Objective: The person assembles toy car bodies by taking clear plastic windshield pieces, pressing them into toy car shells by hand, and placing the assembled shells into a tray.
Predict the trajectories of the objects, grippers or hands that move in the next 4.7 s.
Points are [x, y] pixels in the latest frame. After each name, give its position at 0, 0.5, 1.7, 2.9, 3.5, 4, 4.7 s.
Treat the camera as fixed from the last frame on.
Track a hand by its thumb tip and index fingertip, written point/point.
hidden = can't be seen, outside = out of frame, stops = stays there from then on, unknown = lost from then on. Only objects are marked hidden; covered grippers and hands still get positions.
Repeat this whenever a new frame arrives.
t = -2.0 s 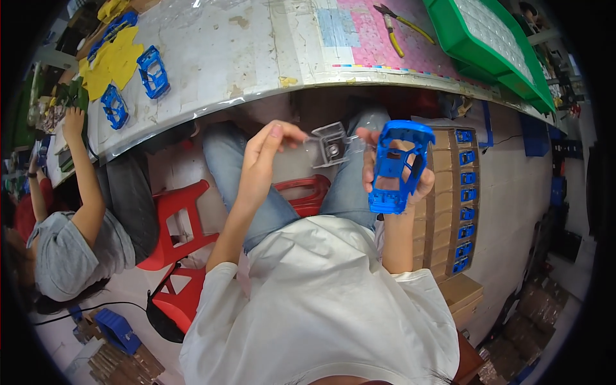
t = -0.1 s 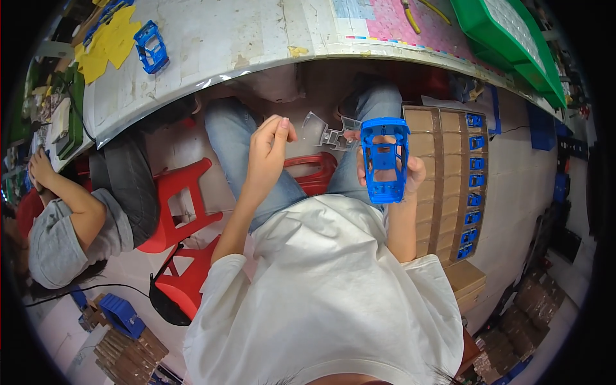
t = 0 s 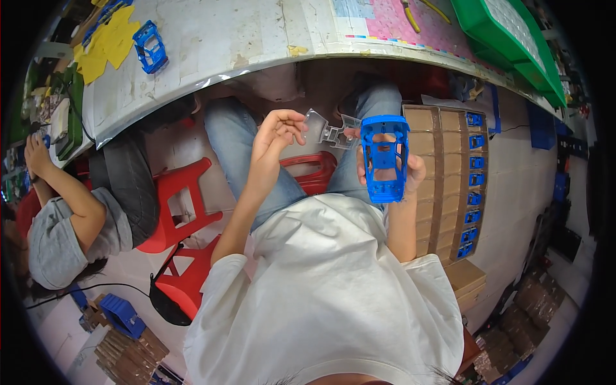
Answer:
blue toy car shell: [385, 159] [362, 168] [386, 149] [372, 141] [362, 137] [360, 122] [372, 110]
clear plastic windshield piece: [331, 131] [322, 118] [312, 110] [372, 155] [366, 147] [358, 135] [359, 119]
left hand: [289, 124]/[301, 132] [327, 150]/[328, 126] [300, 132]/[303, 127] [355, 179]/[354, 181] [357, 180]/[358, 164] [358, 172]/[360, 157] [347, 144]/[346, 139]
right hand: [414, 156]/[365, 132] [388, 169]/[345, 145] [416, 144]/[373, 119] [400, 132]/[370, 113] [394, 127]/[359, 114] [382, 113]/[366, 108] [379, 102]/[383, 99]

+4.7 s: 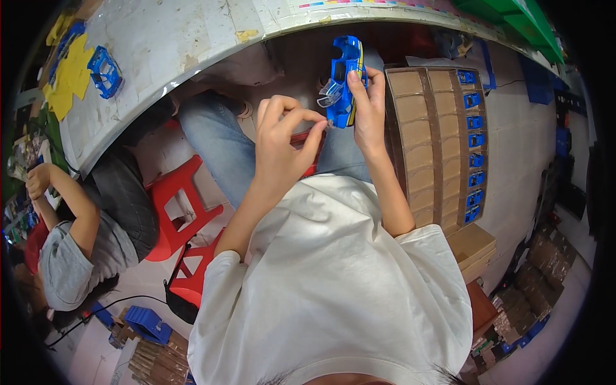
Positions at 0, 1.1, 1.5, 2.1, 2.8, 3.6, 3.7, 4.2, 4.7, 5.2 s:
blue toy car shell: [346, 83] [359, 89] [349, 90] [350, 93] [333, 124] [330, 123] [330, 123] [328, 122] [328, 123] [318, 112]
clear plastic windshield piece: [332, 94] [348, 97] [340, 102] [345, 104] [339, 129] [333, 124] [333, 124] [332, 124] [332, 124] [325, 112]
left hand: [320, 127]/[317, 121] [286, 99]/[282, 100] [343, 132]/[337, 120] [298, 121]/[292, 123] [331, 104]/[319, 82] [326, 106]/[315, 88] [327, 106]/[316, 88] [326, 103]/[318, 89] [326, 105]/[319, 87] [315, 95]/[306, 83]
right hand: [350, 73]/[357, 68] [375, 81]/[372, 78] [360, 82]/[364, 78] [373, 83]/[360, 78] [365, 104]/[334, 90] [340, 108]/[337, 100] [341, 109]/[344, 101] [338, 106]/[340, 100] [339, 108]/[340, 99] [334, 119]/[328, 107]

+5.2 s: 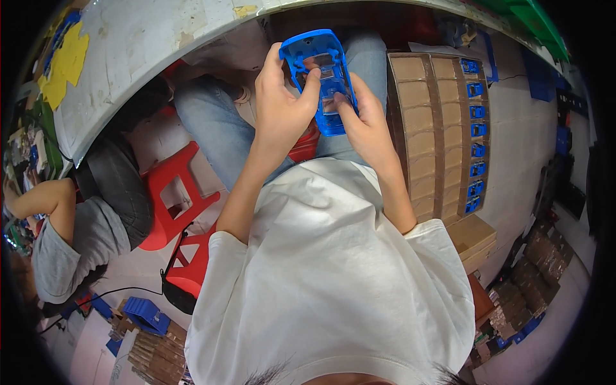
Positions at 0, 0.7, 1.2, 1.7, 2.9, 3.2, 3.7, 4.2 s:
blue toy car shell: [321, 83] [319, 75] [275, 74] [89, 69] [62, 94] stops
clear plastic windshield piece: [326, 89] [312, 85] hidden hidden hidden hidden hidden hidden
blue toy car shell: [475, 90] [475, 90] [475, 90] [475, 90] [488, 101] [456, 94] [364, 67] [303, 151]
clear plastic windshield piece: hidden hidden hidden hidden hidden outside [293, 16] [276, 130]
left hand: [316, 70]/[306, 58] [300, 65]/[298, 70] [292, 71]/[259, 52] [115, 55]/[105, 63] outside outside [253, 56]/[280, 42] [259, 94]/[272, 75]
right hand: [336, 97]/[330, 85] [324, 102]/[320, 87] [298, 129]/[306, 77] [447, 89]/[450, 84] [494, 99]/[496, 108] [474, 88]/[460, 68] [410, 35]/[317, 9] [328, 142]/[284, 114]

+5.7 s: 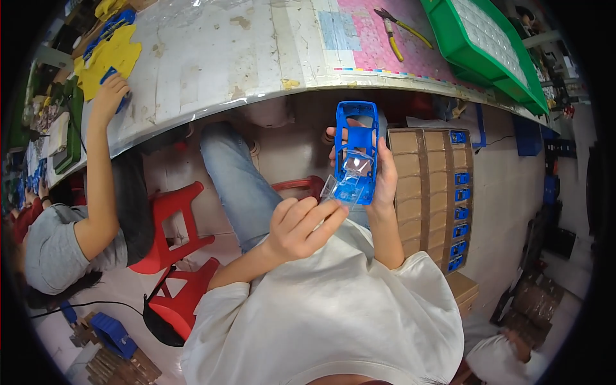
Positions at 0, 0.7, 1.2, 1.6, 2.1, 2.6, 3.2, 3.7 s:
blue toy car shell: [355, 152] [315, 87] [320, 92] [323, 93] [325, 96] [321, 106] [307, 124] [314, 140]
clear plastic windshield piece: [348, 179] [304, 110] [321, 104] [325, 99] [327, 101] [323, 111] [313, 139] [311, 154]
left hand: [332, 212]/[341, 207] [296, 140]/[298, 132] [323, 137]/[327, 128] [327, 136]/[329, 129] [329, 137]/[332, 131] [333, 143]/[332, 126] [304, 116]/[303, 105] [305, 131]/[303, 121]
right hand: [385, 134]/[347, 119] [310, 107]/[342, 81] [308, 123]/[344, 94] [308, 126]/[347, 100] [311, 131]/[351, 105] [307, 147]/[351, 116] [302, 165]/[343, 134] [318, 138]/[308, 126]

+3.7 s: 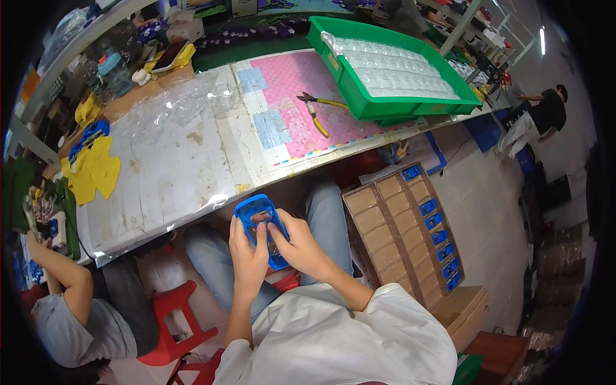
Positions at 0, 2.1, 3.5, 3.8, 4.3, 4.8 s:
blue toy car shell: [264, 229] [257, 231] [110, 195] [115, 192] [115, 192] hidden
blue toy car shell: [428, 206] [428, 206] [427, 205] [435, 205] [441, 205] [427, 191]
left hand: [260, 223]/[257, 215] [251, 222]/[247, 216] [113, 187]/[100, 189] [141, 157]/[131, 147] [155, 135]/[154, 130] [142, 139]/[144, 138]
right hand: [270, 225]/[261, 218] [272, 236]/[269, 232] [417, 203]/[426, 204] [425, 202]/[434, 206] [435, 200]/[448, 204] [432, 197]/[425, 189]

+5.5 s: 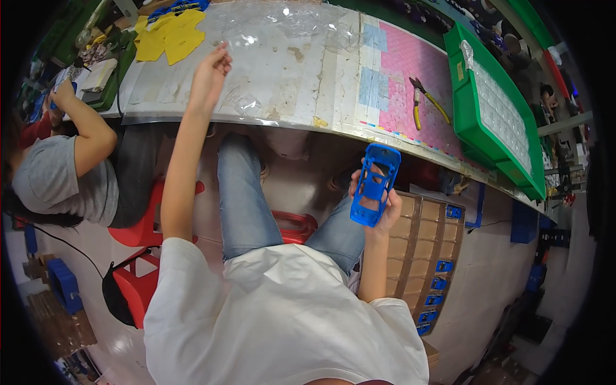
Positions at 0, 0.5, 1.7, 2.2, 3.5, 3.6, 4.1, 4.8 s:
blue toy car shell: [374, 185] [366, 170] [376, 216] [370, 212] [367, 203] [367, 203] [367, 203] [371, 215]
clear plastic windshield piece: [237, 42] [313, 133] [322, 158] [306, 163] [358, 225] [359, 223] [363, 218] [344, 192]
left hand: [222, 51]/[228, 44] [286, 129]/[297, 125] [306, 184]/[310, 180] [300, 177]/[304, 173] [335, 252]/[344, 249] [336, 252]/[346, 248] [341, 245]/[349, 242] [327, 217]/[321, 207]
right hand: [395, 187]/[366, 159] [393, 173]/[347, 135] [386, 225]/[378, 191] [383, 222]/[369, 188] [390, 204]/[366, 180] [388, 205]/[368, 180] [389, 205]/[371, 180] [404, 215]/[368, 190]

